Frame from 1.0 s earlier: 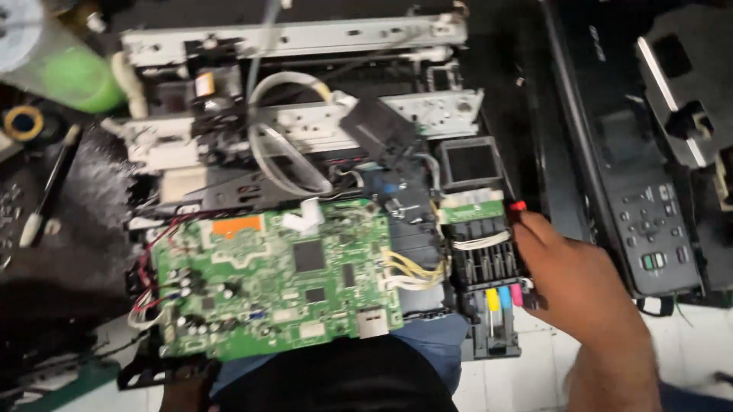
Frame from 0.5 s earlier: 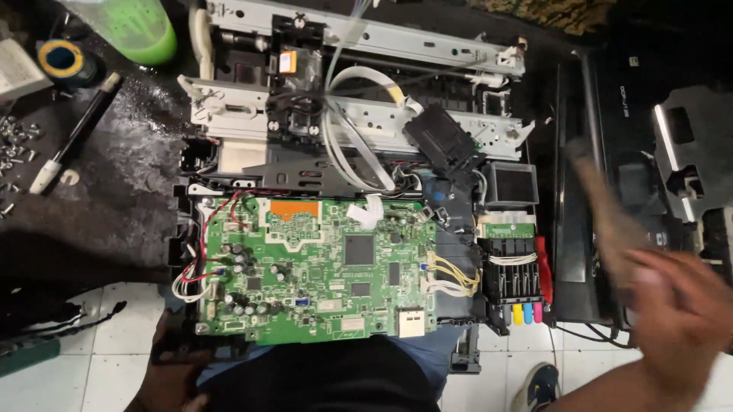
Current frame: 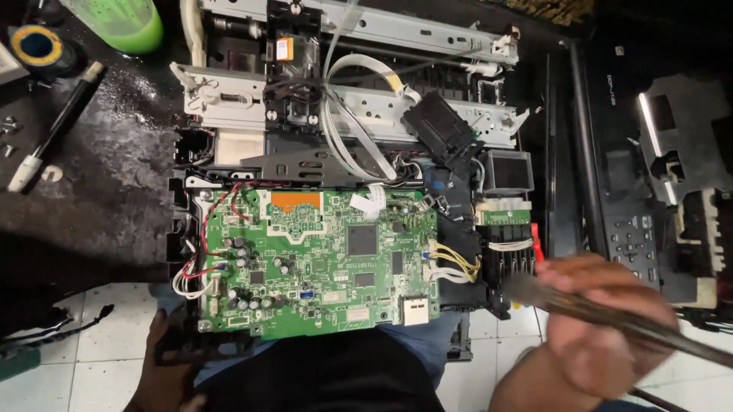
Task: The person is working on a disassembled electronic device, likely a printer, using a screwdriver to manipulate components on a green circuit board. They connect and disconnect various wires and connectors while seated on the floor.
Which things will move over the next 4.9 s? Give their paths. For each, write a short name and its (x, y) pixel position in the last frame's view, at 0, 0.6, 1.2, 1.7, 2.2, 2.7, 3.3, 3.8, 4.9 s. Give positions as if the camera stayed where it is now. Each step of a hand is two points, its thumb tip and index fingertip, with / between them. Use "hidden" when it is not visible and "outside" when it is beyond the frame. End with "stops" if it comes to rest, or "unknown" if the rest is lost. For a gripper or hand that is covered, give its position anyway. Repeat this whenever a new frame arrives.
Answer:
wooden-handled paintbrush: (624, 320) (453, 340) (383, 393) outside (372, 395) (358, 396) (380, 338) (415, 284) (298, 234)
right hand: (599, 319)/(599, 300) (417, 312)/(423, 307) (365, 410)/(363, 396) (324, 391)/(312, 386) (286, 376)/(272, 369) (279, 381)/(261, 365) (295, 290)/(282, 270) (317, 262)/(297, 244) (183, 244)/(184, 231)

